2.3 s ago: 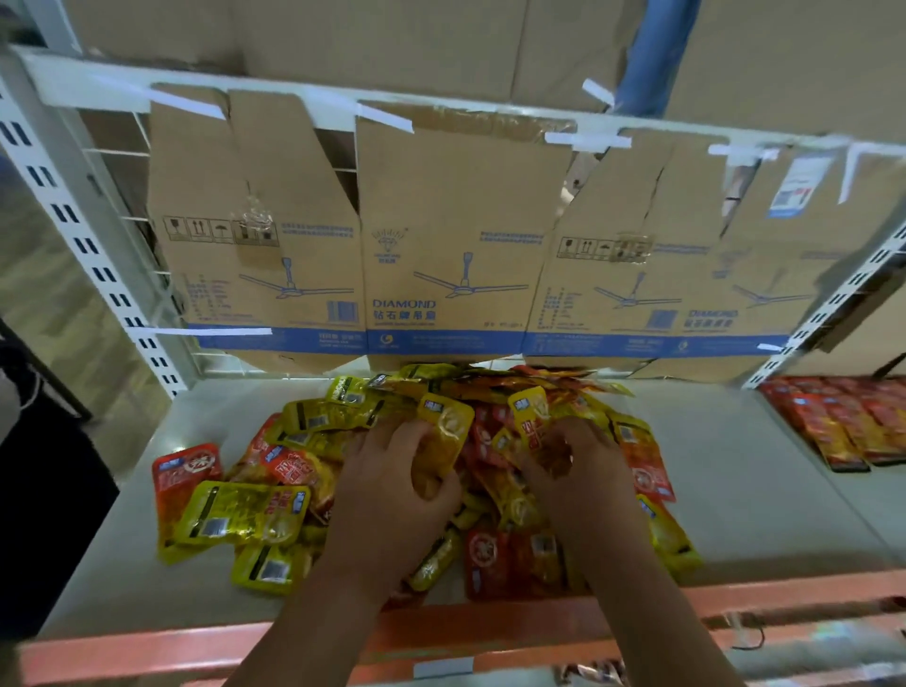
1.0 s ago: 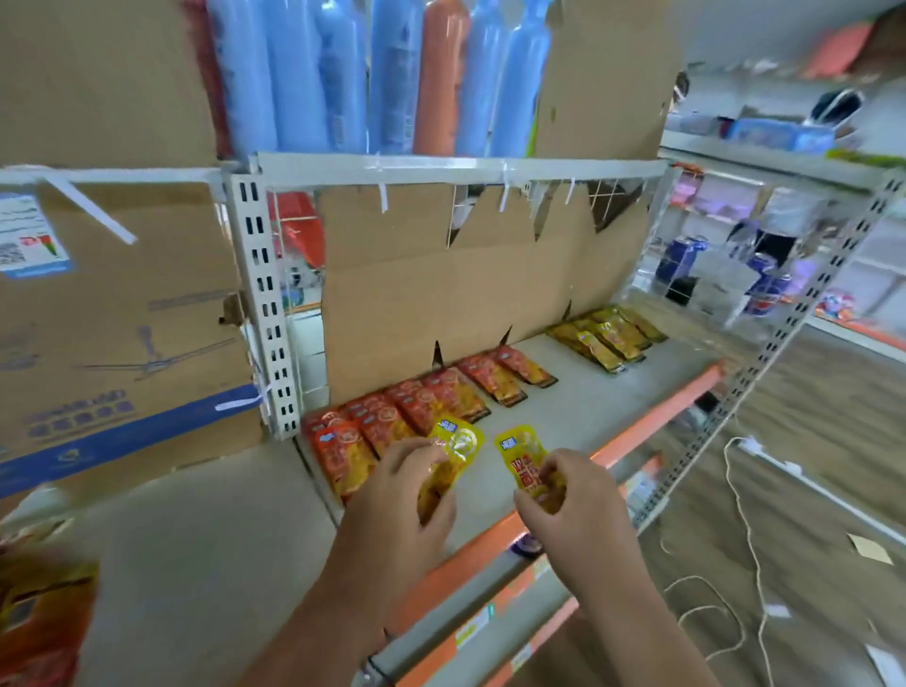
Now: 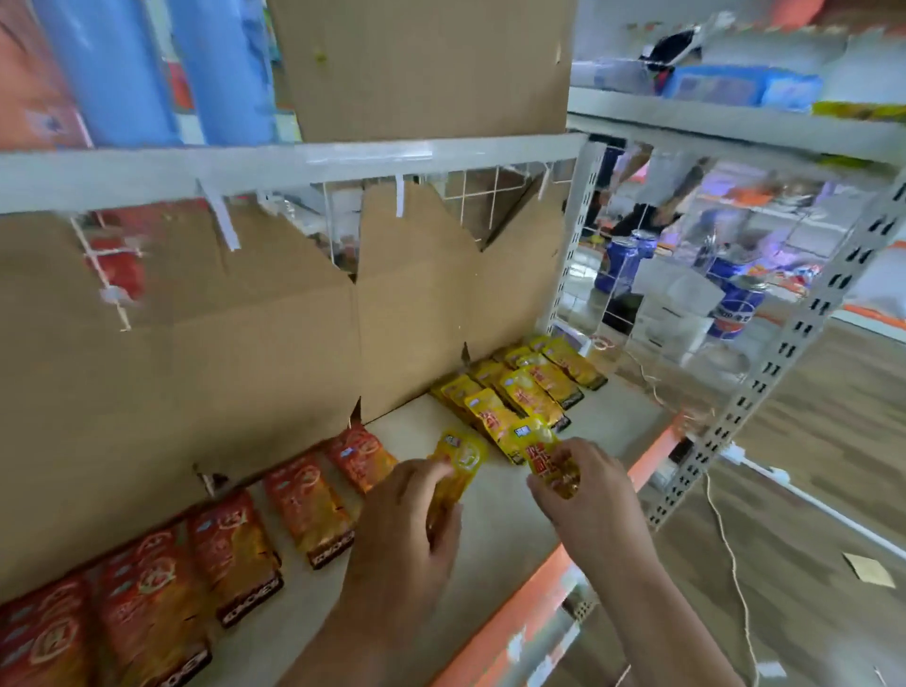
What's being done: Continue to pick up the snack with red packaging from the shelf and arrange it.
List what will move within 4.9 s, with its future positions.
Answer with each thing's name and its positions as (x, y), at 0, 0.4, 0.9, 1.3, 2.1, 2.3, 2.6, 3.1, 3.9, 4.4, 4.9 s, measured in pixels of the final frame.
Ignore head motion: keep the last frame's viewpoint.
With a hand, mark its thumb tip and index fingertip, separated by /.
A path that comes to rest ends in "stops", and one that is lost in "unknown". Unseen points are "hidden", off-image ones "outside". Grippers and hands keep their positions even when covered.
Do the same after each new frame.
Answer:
yellow snack packet: (546, 456) (577, 379) (554, 377) (553, 378) (565, 384) stops
yellow snack packet: (453, 475) (486, 408) (482, 411) (483, 410) (485, 411) (493, 412) (520, 415) (545, 420) (587, 357) (580, 363) (580, 362)
left hand: (457, 506)/(455, 472) (496, 437)/(484, 416) (494, 440)/(481, 417) (497, 440)/(484, 420) (497, 440)/(480, 417) (501, 446)/(484, 414) (522, 462)/(513, 408) (526, 470)/(518, 440) (518, 456)/(488, 426) (523, 453)/(487, 418) (521, 452)/(487, 417)
right hand: (529, 479)/(548, 464) (575, 396)/(586, 391) (551, 388)/(563, 380) (551, 391)/(562, 383) (521, 418)/(516, 428) (517, 418)/(508, 432) (515, 430)/(519, 417) (544, 451)/(562, 406) (581, 369)/(592, 364) (578, 380)/(589, 370) (580, 379)/(589, 368)

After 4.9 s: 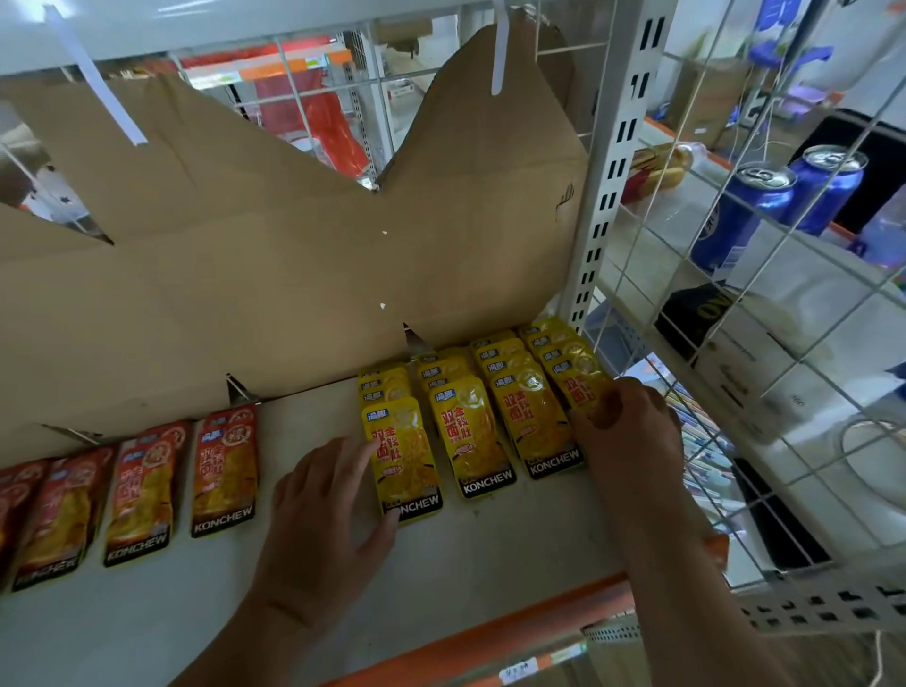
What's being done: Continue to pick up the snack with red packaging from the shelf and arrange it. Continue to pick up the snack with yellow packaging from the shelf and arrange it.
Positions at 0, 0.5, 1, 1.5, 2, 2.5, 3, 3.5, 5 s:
left hand: (391, 512)/(375, 444) (390, 512)/(375, 447) (389, 510)/(374, 445) (391, 517)/(362, 457) outside unknown
right hand: (575, 413)/(602, 398) (574, 408)/(601, 400) (582, 405)/(606, 388) (509, 448)/(534, 409) outside/(81, 539) outside outside outside outside

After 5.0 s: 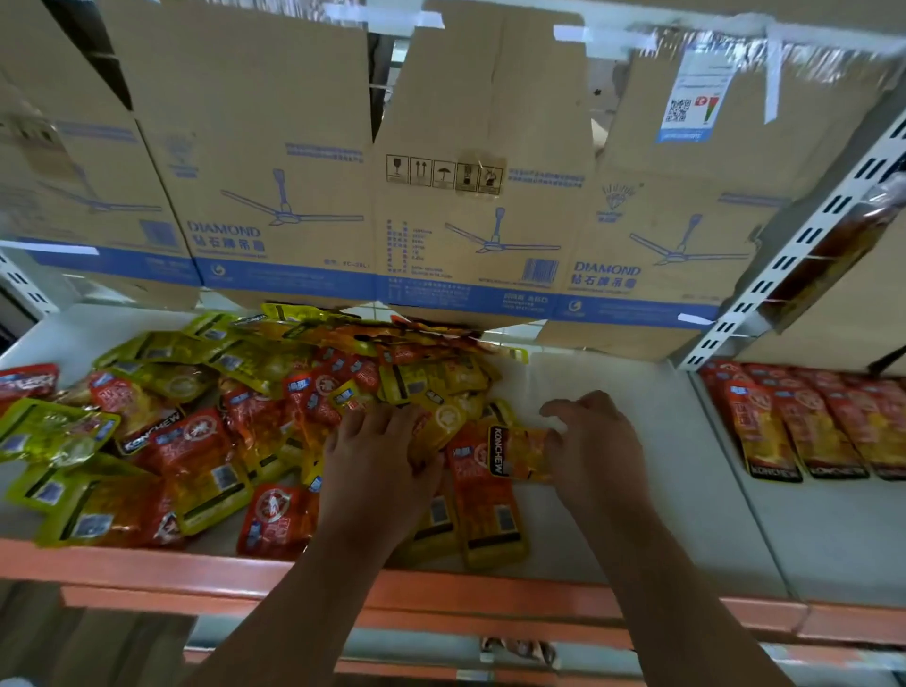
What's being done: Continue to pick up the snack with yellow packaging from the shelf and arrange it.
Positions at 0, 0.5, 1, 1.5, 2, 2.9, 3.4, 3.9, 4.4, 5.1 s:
yellow snack packet: (433, 425) (433, 429) (458, 430) (690, 507) (761, 496) (885, 493) outside (898, 475) outside outside
red snack packet: (527, 453) (537, 456) (565, 467) (859, 536) outside outside outside outside outside outside
left hand: (436, 459)/(413, 413) (436, 459)/(414, 414) (459, 464)/(437, 424) (701, 551)/(675, 498) (795, 527)/(744, 490) outside/(867, 492) outside/(887, 472) outside/(878, 476) outside/(896, 475) outside/(898, 472)
right hand: (551, 433)/(540, 409) (521, 465)/(552, 451) (557, 498)/(573, 463) (838, 554)/(872, 532) outside outside outside outside outside outside

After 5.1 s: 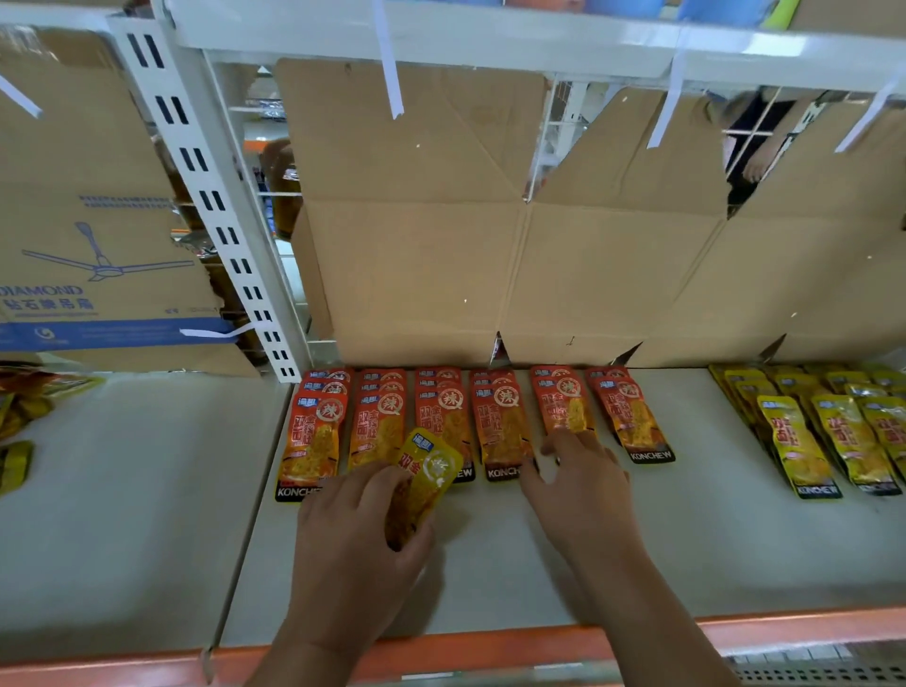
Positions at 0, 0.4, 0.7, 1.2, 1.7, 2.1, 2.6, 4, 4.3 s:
yellow snack packet: (420, 482) (618, 489) (746, 495) (823, 487) (858, 449) (836, 444) (832, 444) (854, 480) hidden
left hand: (429, 521)/(406, 479) (600, 531)/(575, 490) (687, 564)/(684, 523) (740, 556)/(750, 529) (738, 546)/(740, 526) (731, 547)/(734, 529) (733, 546)/(735, 529) (553, 526)/(534, 475) (204, 616)/(179, 548)
right hand: (526, 464)/(539, 456) (640, 532)/(615, 521) (733, 520)/(720, 496) (772, 525)/(836, 459) (815, 475)/(851, 453) (789, 482)/(820, 461) (784, 477)/(817, 459) (595, 488)/(606, 451) (308, 561)/(335, 493)

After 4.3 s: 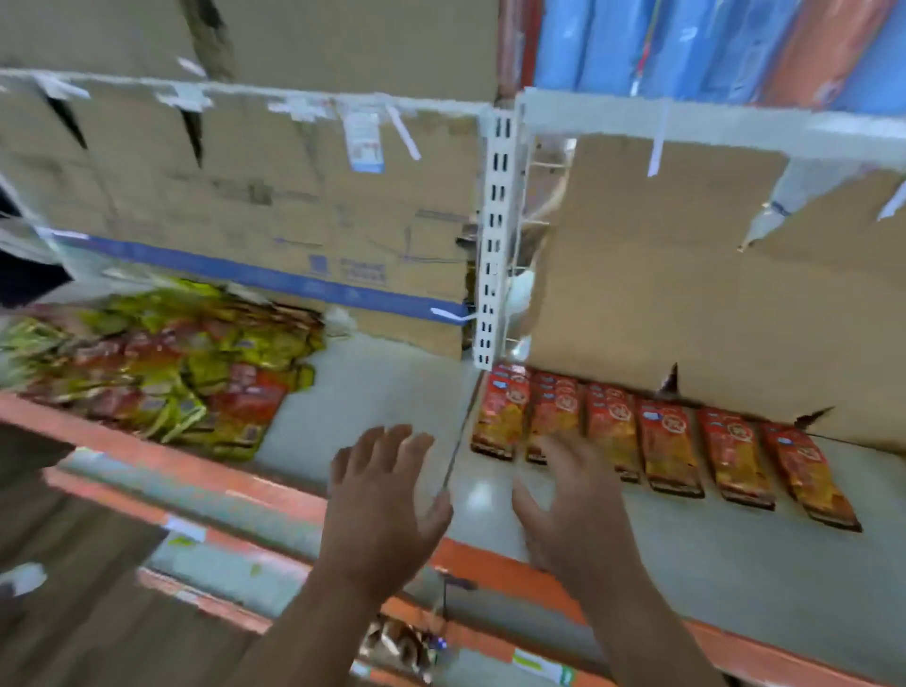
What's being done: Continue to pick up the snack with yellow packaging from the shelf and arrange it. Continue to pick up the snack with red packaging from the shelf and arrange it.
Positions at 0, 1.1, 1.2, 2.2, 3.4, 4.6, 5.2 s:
yellow snack packet: hidden hidden hidden (120, 325) (113, 372) (413, 546) (695, 565)
red snack packet: hidden hidden hidden (30, 333) (99, 359) (333, 447) (542, 470)
left hand: (443, 497)/(427, 449) outside outside (16, 346)/(32, 336) (82, 381)/(90, 359) (314, 484)/(317, 445) (534, 505)/(537, 452)
right hand: (516, 485)/(533, 447) (90, 410)/(110, 376) (108, 388)/(137, 360) (150, 318)/(154, 310) (119, 402)/(143, 371) (405, 556)/(421, 560) (659, 580)/(700, 585)

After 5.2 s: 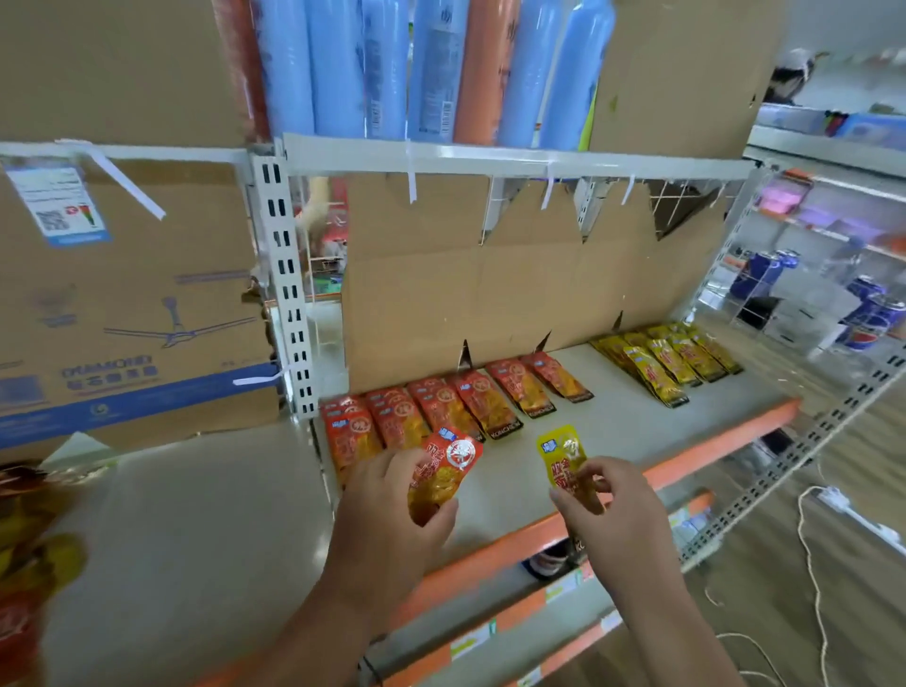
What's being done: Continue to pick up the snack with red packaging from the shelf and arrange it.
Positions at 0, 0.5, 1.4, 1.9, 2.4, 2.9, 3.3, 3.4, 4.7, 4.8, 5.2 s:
yellow snack packet: (569, 467) (625, 401) (696, 363) (692, 357) (682, 359) stops
red snack packet: (442, 472) (537, 404) (646, 380) (641, 380) (639, 378) (640, 379) (641, 376) (638, 374) (505, 398) (505, 398) (536, 386)
left hand: (452, 503)/(429, 461) (548, 422)/(529, 401) (660, 396)/(638, 387) (656, 395)/(638, 386) (656, 392)/(636, 386) (655, 393)/(635, 387) (657, 390)/(636, 383) (654, 388)/(633, 380) (528, 404)/(497, 411) (528, 406)/(499, 412) (556, 393)/(526, 396)
right hand: (552, 494)/(574, 479) (612, 418)/(630, 407) (691, 377)/(700, 365) (690, 362)/(692, 360) (677, 367)/(684, 362) (675, 370)/(685, 361) (677, 366)/(679, 362) (671, 370)/(666, 365) (581, 388)/(584, 379) stops

